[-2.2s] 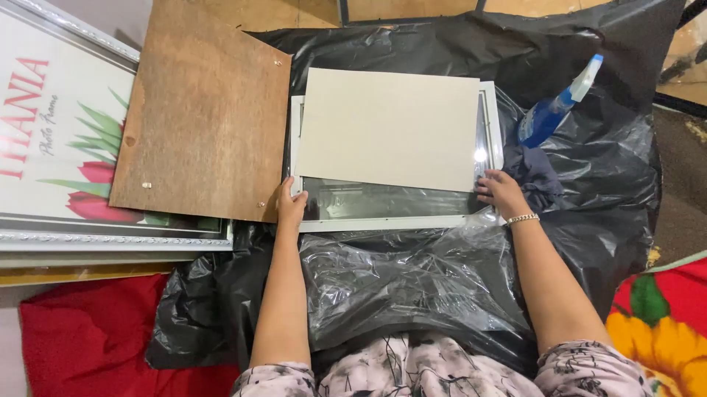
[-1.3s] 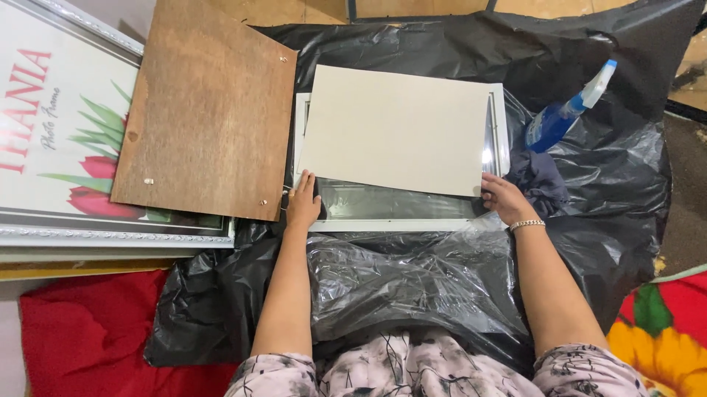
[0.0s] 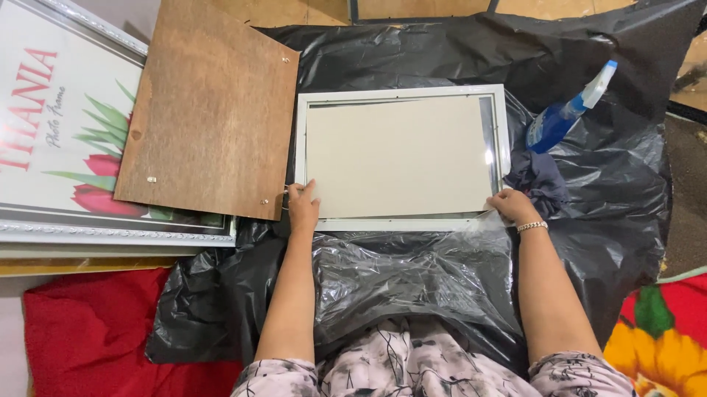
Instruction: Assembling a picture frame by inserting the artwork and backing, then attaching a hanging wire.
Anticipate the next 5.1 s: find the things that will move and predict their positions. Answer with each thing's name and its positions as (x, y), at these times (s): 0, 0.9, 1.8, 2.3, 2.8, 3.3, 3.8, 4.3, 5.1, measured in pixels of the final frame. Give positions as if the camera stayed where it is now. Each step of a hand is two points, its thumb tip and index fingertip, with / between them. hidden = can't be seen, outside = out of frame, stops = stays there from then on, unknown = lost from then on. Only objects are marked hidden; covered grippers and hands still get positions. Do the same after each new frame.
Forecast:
wooden backing board: (210, 112) (218, 110) (213, 103) (391, 137) (403, 159) (401, 158) (400, 158) (400, 158) (347, 118)
left hand: (318, 201)/(313, 184) (241, 189)/(245, 190) (198, 187)/(207, 182) (282, 158)/(282, 157) (304, 180)/(300, 177) (309, 191)/(300, 180) (306, 191)/(300, 182) (306, 189)/(299, 182) (260, 170)/(262, 170)
right hand: (492, 203)/(494, 203) (576, 177)/(573, 181) (504, 161)/(504, 164) (519, 148)/(511, 154) (505, 177)/(515, 170) (497, 179)/(508, 171) (498, 182)/(506, 173) (500, 181)/(507, 172) (508, 152)/(515, 146)

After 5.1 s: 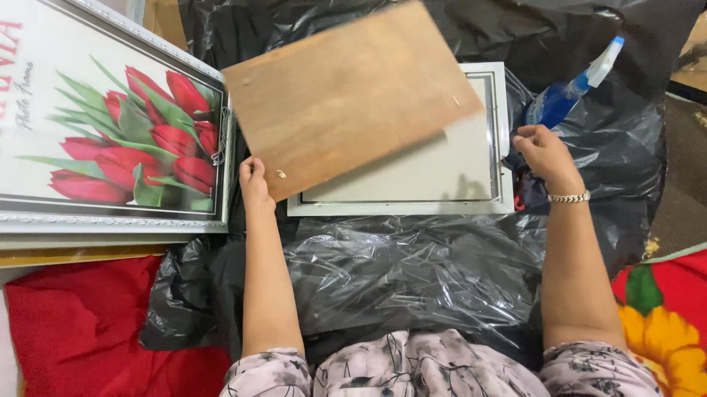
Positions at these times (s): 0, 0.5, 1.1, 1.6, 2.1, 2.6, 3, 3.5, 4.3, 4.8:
wooden backing board: (348, 101) (301, 88) (211, 60) (208, 77) (197, 80) (196, 74) (196, 77) (195, 72) (375, 80) (406, 125)
clear plastic sheet: (403, 276) (397, 273) (420, 203) (402, 149) (404, 142) (410, 142) (401, 139) (396, 133) (440, 181) hidden
left hand: (256, 156)/(258, 155) (249, 157)/(245, 158) (216, 144)/(203, 141) (214, 165)/(199, 162) (211, 171)/(201, 167) (210, 173)/(198, 169) (210, 175)/(197, 173) (202, 177)/(193, 174) (266, 156)/(266, 150) (297, 165)/(294, 155)
right hand: (516, 139)/(522, 132) (409, 300)/(396, 273) (414, 153)/(424, 151) (385, 178)/(379, 172) (458, 132)/(467, 105) (404, 160)/(413, 158) (365, 150)/(370, 122) (385, 141)/(381, 119) (537, 99)/(510, 102) (512, 169)/(508, 176)

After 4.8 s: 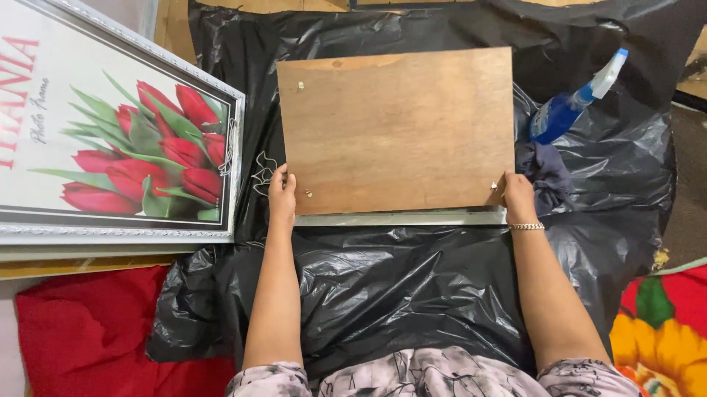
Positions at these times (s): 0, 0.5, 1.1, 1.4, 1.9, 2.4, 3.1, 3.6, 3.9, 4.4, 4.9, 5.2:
wooden backing board: (399, 131) (403, 158) (404, 152) (403, 150) stops
left hand: (294, 173)/(290, 163) (299, 184)/(292, 170) (305, 185)/(302, 174) (309, 186)/(301, 173) (312, 187)/(301, 171) (308, 185)/(299, 171) (308, 186)/(300, 175) (308, 189)/(302, 176) (308, 192)/(303, 176) (305, 194)/(299, 183) (307, 192)/(299, 193) (318, 200)/(300, 192)
right hand: (505, 172)/(501, 179) (507, 191)/(516, 206) (511, 182)/(517, 162) (506, 182)/(504, 165) (503, 179)/(503, 163) (499, 181)/(501, 164) (490, 186)/(498, 166) (491, 185)/(503, 166) (489, 183)/(502, 166) (487, 189)/(502, 168) (480, 195)/(498, 167) (479, 194)/(501, 169)

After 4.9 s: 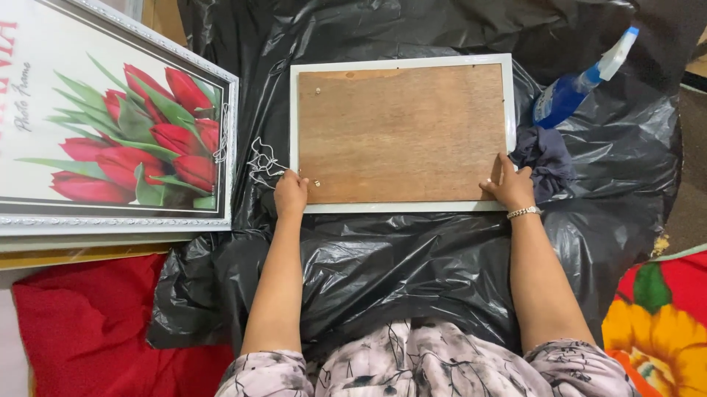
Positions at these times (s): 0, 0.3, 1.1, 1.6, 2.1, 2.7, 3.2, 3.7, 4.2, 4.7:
wooden backing board: (402, 135) (403, 134) (399, 136) (400, 140) (393, 155) stops
left hand: (305, 181)/(297, 182) (316, 189)/(298, 180) (317, 192)/(302, 165) (319, 200)/(301, 168) (230, 153)/(232, 150) (312, 135)/(293, 116) (323, 146)/(311, 116) (315, 110)/(306, 83) (316, 103)/(314, 85) (309, 103)/(311, 87)
right hand: (483, 185)/(502, 155) (481, 183)/(504, 157) (479, 187)/(500, 159) (480, 188)/(486, 163) (509, 154)/(505, 154) (431, 158)/(436, 130) (428, 173)/(436, 143) (423, 173)/(432, 145) (425, 175)/(434, 145) (426, 169)/(432, 147)

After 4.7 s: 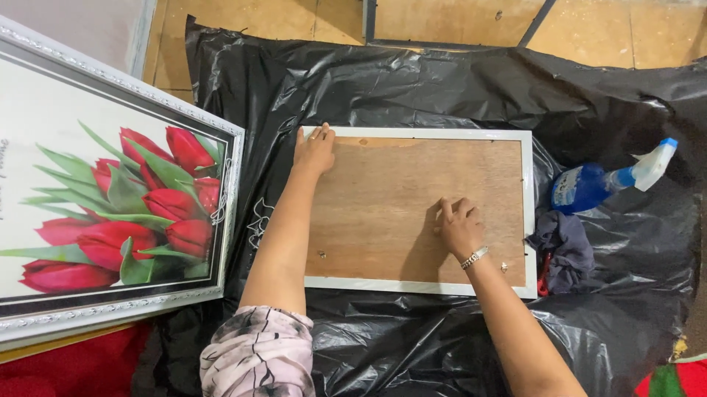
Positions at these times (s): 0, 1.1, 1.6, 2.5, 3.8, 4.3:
left hand: (328, 152)/(331, 135) (322, 166)/(328, 148) (322, 174)/(328, 159) (326, 174)/(330, 157) (346, 236)/(336, 182) (342, 230)/(320, 198)
right hand: (440, 223)/(447, 202) (353, 142)/(352, 142) (347, 149)/(354, 142) (341, 152)/(352, 146) (436, 221)/(419, 188) (470, 232)/(465, 208)

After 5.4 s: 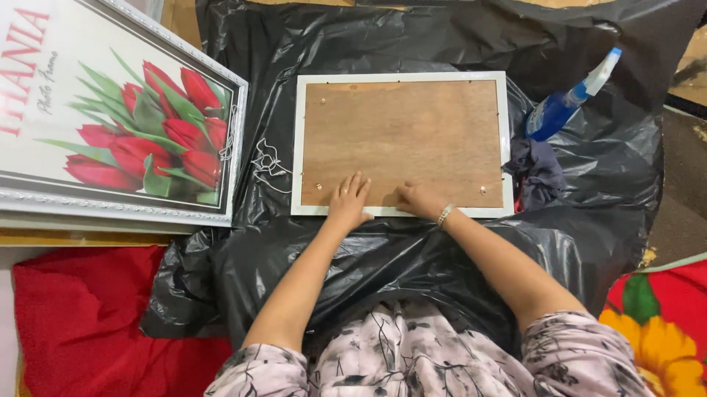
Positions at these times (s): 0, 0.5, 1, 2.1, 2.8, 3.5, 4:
left hand: (370, 217)/(368, 180) (376, 220)/(371, 182) (340, 188)/(317, 172) (337, 187)/(315, 170) (324, 187)/(300, 176) (326, 189)/(307, 179) (327, 190)/(307, 181)
right hand: (400, 209)/(401, 194) (398, 203)/(403, 198) (492, 139)/(499, 131) (478, 134)/(492, 121) (480, 135)/(493, 120) (472, 147)/(482, 129) (473, 182)/(476, 170)

